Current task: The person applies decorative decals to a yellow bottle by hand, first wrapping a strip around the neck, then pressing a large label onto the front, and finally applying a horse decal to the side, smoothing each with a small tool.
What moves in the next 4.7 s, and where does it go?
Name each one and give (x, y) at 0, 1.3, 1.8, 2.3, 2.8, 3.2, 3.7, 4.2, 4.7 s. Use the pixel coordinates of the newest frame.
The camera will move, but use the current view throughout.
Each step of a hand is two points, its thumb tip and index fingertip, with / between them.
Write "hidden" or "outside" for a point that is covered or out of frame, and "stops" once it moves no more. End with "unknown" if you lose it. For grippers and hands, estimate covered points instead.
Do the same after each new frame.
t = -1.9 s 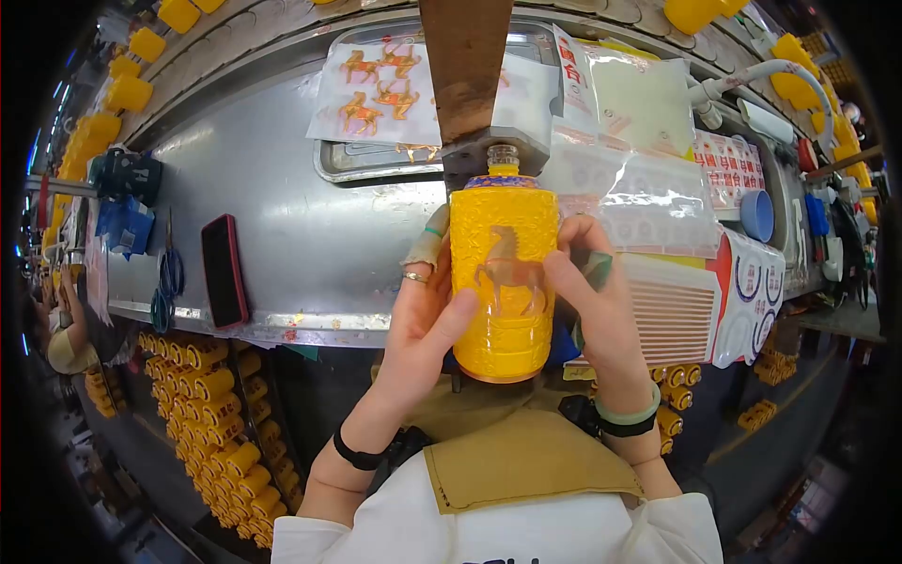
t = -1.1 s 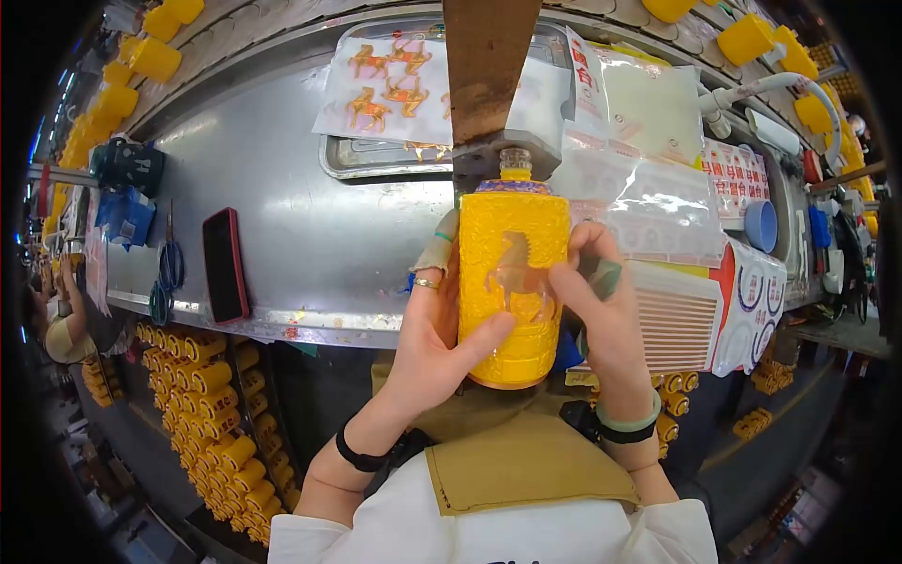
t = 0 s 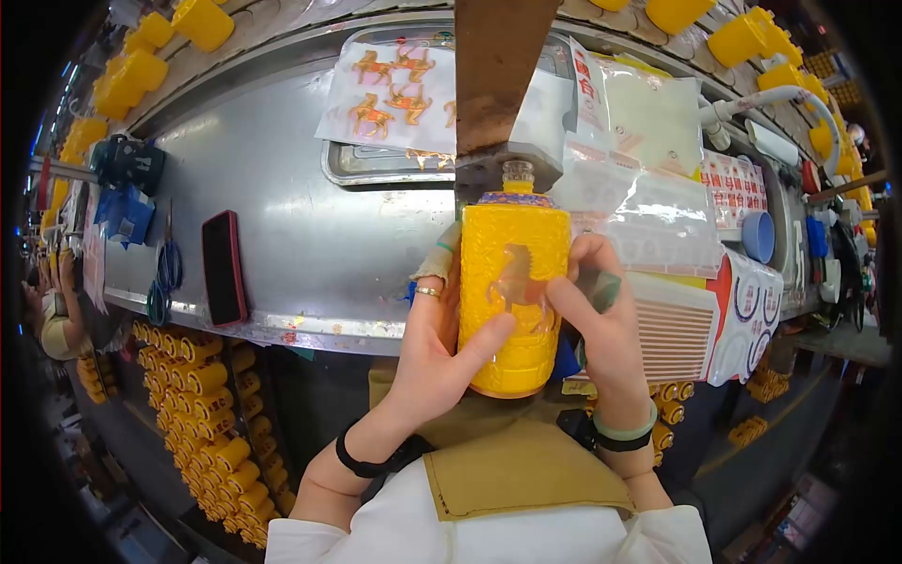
small green scraper: (603, 290) (578, 294) (558, 222) (542, 270) (541, 365) (610, 271) (591, 271) stops
right hand: (544, 288)/(564, 265) (575, 279)/(580, 247) (605, 223)/(569, 170) (543, 343)/(510, 329) (564, 388)/(555, 378) (569, 273)/(587, 233) (527, 278)/(569, 231) (537, 280)/(566, 238) (540, 279)/(566, 240)

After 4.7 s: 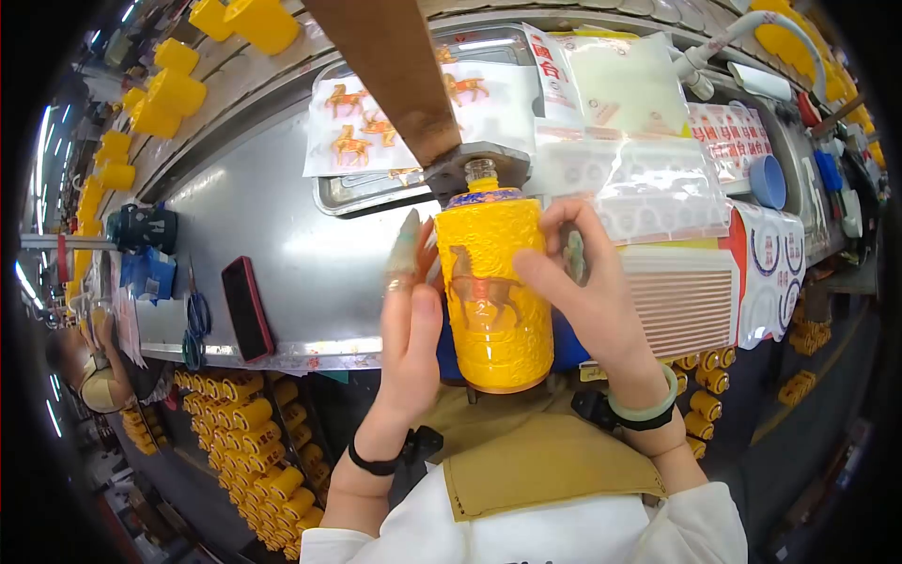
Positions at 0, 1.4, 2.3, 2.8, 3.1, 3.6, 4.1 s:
small green scraper: (574, 257) (568, 257) (576, 255) (577, 277) (497, 286) (509, 245) (534, 308)
left hand: (445, 302)/(429, 225) (458, 263)/(449, 216) (486, 291)/(456, 232) (431, 283)/(429, 221) (409, 285)/(429, 224) (463, 406)/(418, 262) (523, 368)/(438, 281)
right hand: (513, 271)/(539, 227) (499, 282)/(537, 229) (521, 272)/(537, 233) (586, 266)/(583, 235) (544, 251)/(508, 214) (547, 285)/(519, 265) (553, 359)/(534, 357)

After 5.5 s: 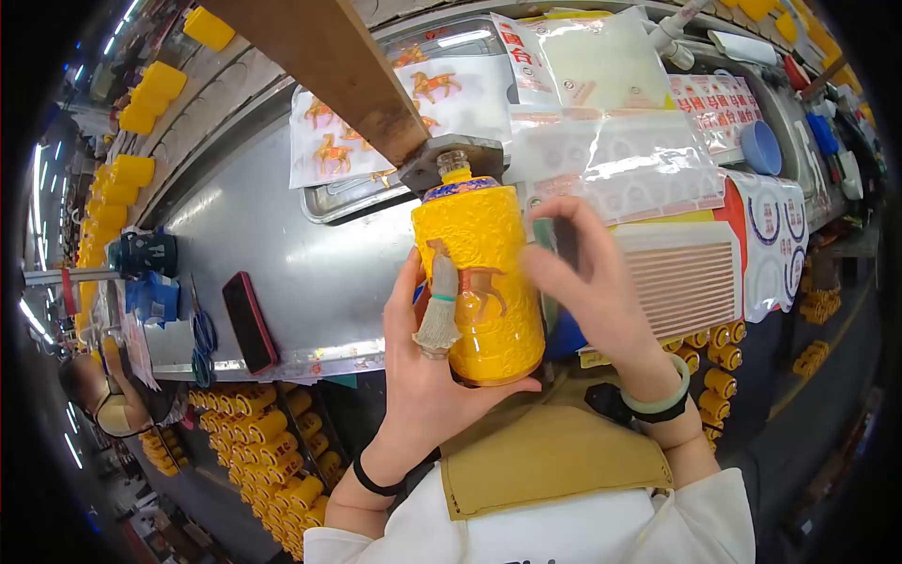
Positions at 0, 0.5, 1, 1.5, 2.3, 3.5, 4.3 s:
small green scraper: (545, 254) (538, 247) (525, 156) (497, 160) (489, 333) (557, 228) (511, 251)
left hand: (526, 370)/(457, 262) (511, 358)/(429, 262) (504, 365)/(409, 282) (494, 369)/(410, 281) (488, 373)/(416, 276) (507, 351)/(432, 274) (504, 356)/(417, 274)
right hand: (528, 255)/(534, 222) (513, 251)/(522, 213) (533, 188)/(495, 130) (501, 207)/(485, 170) (511, 382)/(484, 387) (563, 227)/(556, 193) (542, 313)/(518, 313)

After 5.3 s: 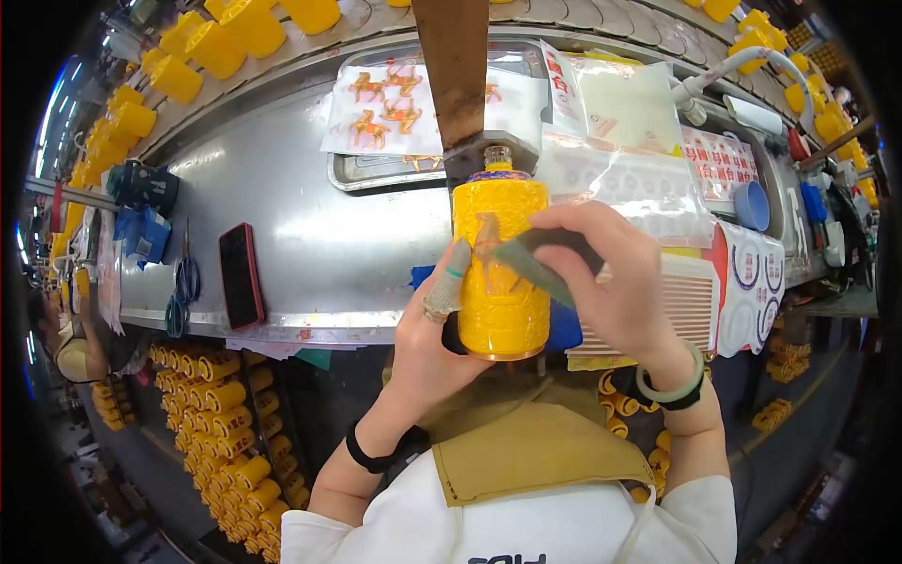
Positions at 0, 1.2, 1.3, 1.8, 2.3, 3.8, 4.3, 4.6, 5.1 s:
yellow bottle with horse decal: (500, 264) (497, 262) (494, 263) (488, 263) (472, 266) (477, 262) (492, 265) (487, 264) (479, 263)
small green scraper: (543, 261) (690, 265) (726, 273) (749, 269) hidden (769, 271) (772, 257) (773, 249) (778, 347)
left hand: (509, 342)/(464, 247) (518, 341)/(462, 251) (514, 341)/(460, 254) (506, 342)/(448, 251) (483, 343)/(442, 278) (495, 343)/(437, 259) (508, 339)/(454, 249) (503, 342)/(453, 254) (483, 333)/(450, 277)
right hand: (564, 238)/(565, 207) (694, 266)/(688, 239) (726, 270)/(723, 246) (753, 273)/(750, 250) (789, 249)/(786, 253) (749, 285)/(764, 278) (710, 196)/(708, 193) (770, 228)/(761, 226) (780, 319)/(775, 328)

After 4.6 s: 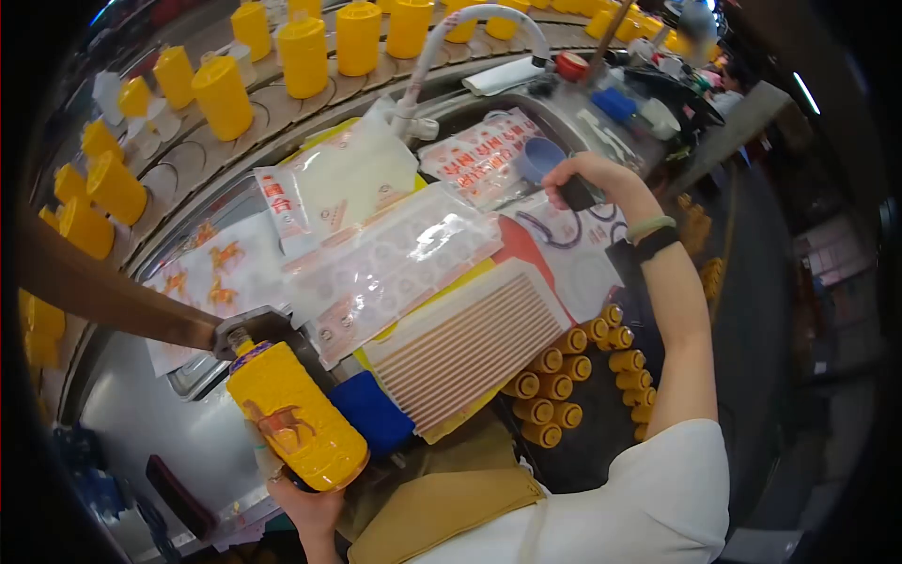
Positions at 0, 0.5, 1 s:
small green scraper: (575, 192) (650, 258) hidden
left hand: (351, 461)/(267, 422) (337, 459)/(279, 438) (349, 460)/(283, 430)
right hand: (559, 177)/(550, 181) (634, 235)/(635, 246) (635, 262)/(642, 271)

